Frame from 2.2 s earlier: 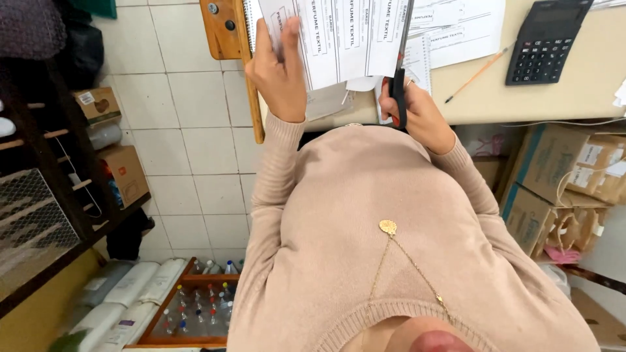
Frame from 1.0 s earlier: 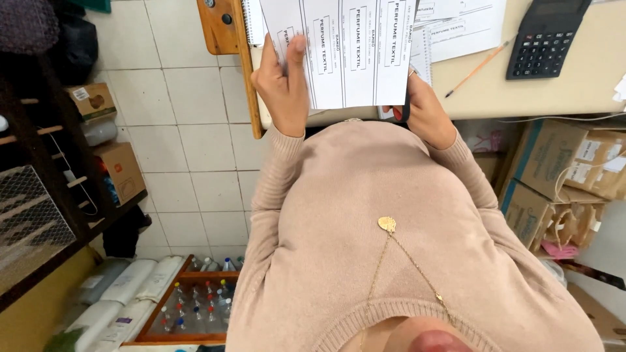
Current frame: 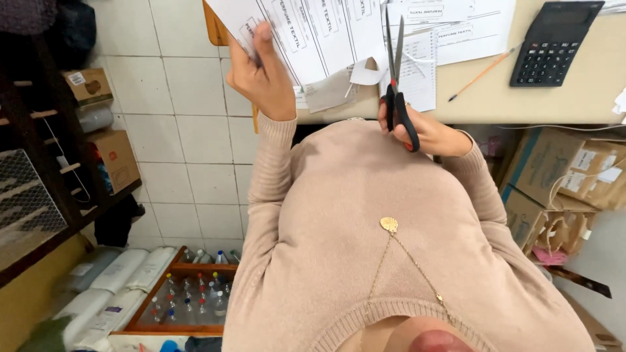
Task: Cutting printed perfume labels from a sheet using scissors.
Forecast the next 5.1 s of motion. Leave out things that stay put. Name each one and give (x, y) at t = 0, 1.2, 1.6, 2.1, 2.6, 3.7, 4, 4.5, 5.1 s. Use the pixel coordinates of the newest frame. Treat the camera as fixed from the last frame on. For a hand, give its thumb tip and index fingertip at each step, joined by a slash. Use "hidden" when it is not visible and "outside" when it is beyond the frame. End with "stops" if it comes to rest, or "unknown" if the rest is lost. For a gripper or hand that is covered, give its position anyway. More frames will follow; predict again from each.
printed perfume label sheet: (308, 31) (319, 36) (318, 38) (319, 38) (335, 42) (345, 47) (348, 50) (357, 55) (372, 58)
black and red scissors: (394, 86) (374, 88) (373, 86) (372, 84) (377, 80) (391, 87) (393, 89) (401, 86) (410, 92)
left hand: (263, 26)/(252, 14) (271, 27)/(251, 8) (269, 27)/(253, 9) (269, 28)/(260, 13) (285, 31)/(283, 22) (308, 32)/(304, 30) (310, 35)/(308, 26) (324, 40)/(319, 32) (341, 45)/(336, 40)
right hand: (397, 133)/(382, 124) (375, 134)/(368, 121) (369, 128)/(373, 122) (368, 125)/(376, 124) (368, 121)/(373, 117) (371, 112)/(378, 114) (372, 114)/(376, 112) (379, 106)/(379, 105) (388, 99)/(384, 88)

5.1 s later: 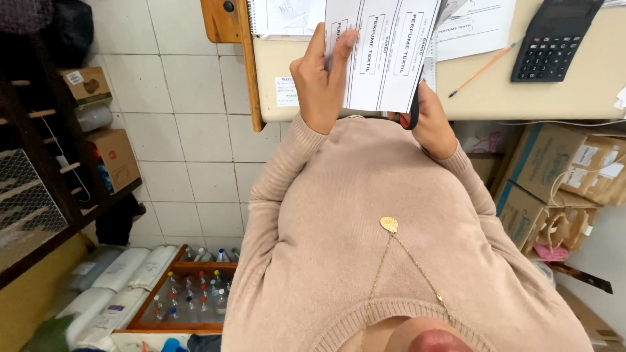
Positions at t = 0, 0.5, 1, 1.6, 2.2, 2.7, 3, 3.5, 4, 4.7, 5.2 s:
printed perfume label sheet: (381, 53) (383, 23) (354, 3) (345, 22) (347, 24) (346, 25) (346, 25) (345, 25) (345, 26) (347, 27) (354, 31)
black and red scissors: (418, 88) (417, 43) (402, 54) (389, 73) (390, 73) (389, 72) (389, 72) (389, 72) (390, 71) (390, 71) (393, 67)
left hand: (350, 38)/(345, 33) outside outside outside/(298, 4) outside outside outside outside outside outside/(300, 15) (312, 2)/(310, 10)
right hand: (395, 95)/(391, 84) (397, 58)/(396, 60) (398, 97)/(382, 87) (390, 120)/(377, 109) (387, 117)/(381, 111) (387, 116)/(380, 109) (388, 117)/(380, 109) (387, 118)/(379, 107) (386, 114)/(384, 112) (380, 110)/(388, 113) (379, 105)/(383, 107)

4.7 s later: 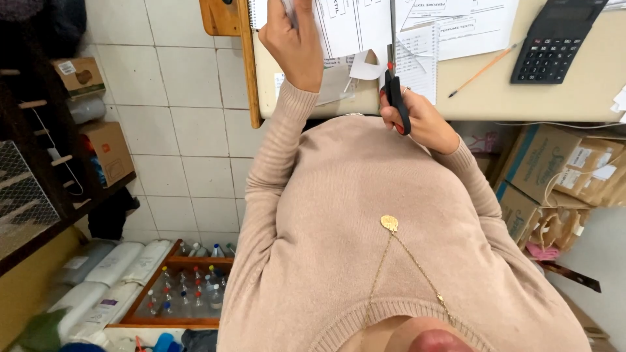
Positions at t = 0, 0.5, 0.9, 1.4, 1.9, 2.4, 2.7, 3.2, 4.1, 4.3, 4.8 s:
printed perfume label sheet: (349, 24) (356, 28) (358, 30) (370, 37) (376, 42) (382, 47) (382, 49) (348, 44) (342, 30) stops
black and red scissors: (391, 69) (395, 65) (395, 65) (407, 69) (411, 71) (416, 83) (414, 90) (390, 65) (369, 83) stops
left hand: outside/(301, 11) outside/(311, 6) outside/(316, 6) (337, 6)/(331, 6) (343, 10)/(336, 0) (354, 21)/outside (355, 28)/(349, 20) (323, 39)/(323, 37) (304, 10)/(298, 1) (305, 9)/(298, 2) (305, 10)/outside
right hand: (381, 109)/(388, 112) (380, 104)/(383, 106) (379, 103)/(384, 105) (387, 95)/(388, 99) (388, 94)/(387, 97) (391, 88)/(388, 87) (392, 89)/(389, 82) (381, 89)/(368, 83) (371, 133)/(368, 121) stops

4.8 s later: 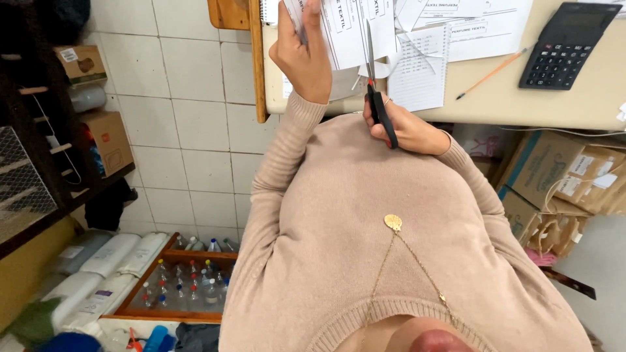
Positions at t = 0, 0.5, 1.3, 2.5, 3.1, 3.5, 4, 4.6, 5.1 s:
printed perfume label sheet: (348, 30) (349, 29) (348, 28) (346, 30) (348, 35) (350, 36) (360, 42) (372, 48) (376, 50)
black and red scissors: (372, 84) (372, 84) (373, 83) (371, 81) (374, 77) (376, 76) (387, 81) (395, 83) (397, 84)
left hand: (312, 7)/outside (312, 7)/outside (312, 6)/outside (309, 7)/outside (319, 8)/outside (324, 9)/outside (345, 19)/(339, 10) (359, 28)/(352, 19) (360, 27)/(354, 20)
right hand: (372, 133)/(370, 121) (370, 132)/(369, 119) (369, 131)/(368, 118) (366, 123)/(374, 122) (366, 118)/(370, 117) (364, 115)/(371, 115) (369, 111)/(373, 110) (376, 108)/(373, 97) (375, 105)/(376, 100)

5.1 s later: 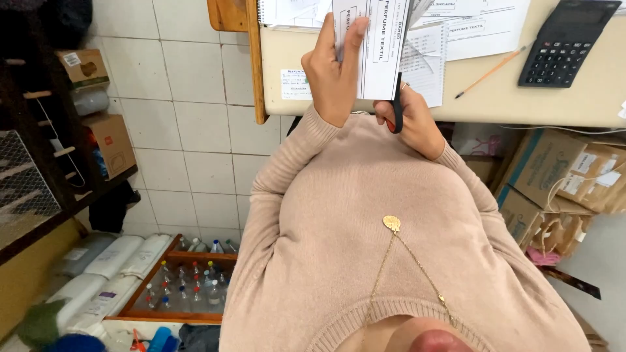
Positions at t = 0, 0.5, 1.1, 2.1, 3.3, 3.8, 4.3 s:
printed perfume label sheet: (377, 47) (385, 50) (410, 14) (368, 11) (369, 18) stops
black and red scissors: (398, 82) (406, 80) (424, 36) (389, 71) stops
left hand: (360, 25)/(354, 18) (373, 33)/(363, 22) outside outside outside stops
right hand: (376, 103)/(377, 98) (382, 98)/(383, 90) (403, 52)/(401, 63) (383, 120)/(378, 107) (382, 118)/(380, 107) (383, 118)/(379, 107) (380, 113)/(384, 111)

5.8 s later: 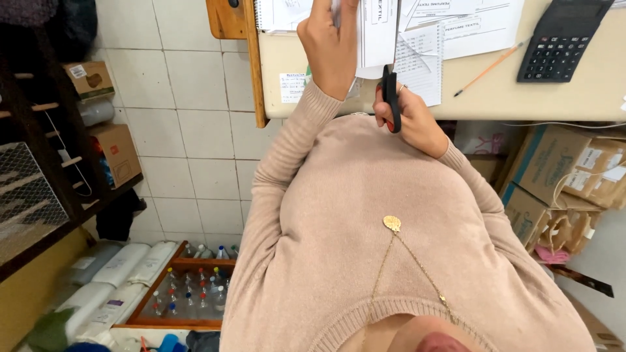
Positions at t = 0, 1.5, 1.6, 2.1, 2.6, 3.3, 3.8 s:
printed perfume label sheet: (374, 31) (406, 48) (405, 48) (369, 45) (351, 43) (379, 38) (391, 36)
black and red scissors: (391, 70) (416, 87) (416, 87) (390, 67) (395, 54) (424, 35) (431, 39)
left hand: outside/(345, 5) (394, 24)/outside (393, 25)/outside (361, 29)/(347, 19) (336, 21)/(331, 28) (360, 34)/(354, 27) (364, 25)/(361, 17)
right hand: (375, 104)/(379, 106) (395, 85)/(391, 73) (396, 87)/(391, 76) (377, 92)/(369, 85) (382, 90)/(380, 100) (399, 68)/(404, 67) (402, 65)/(409, 65)

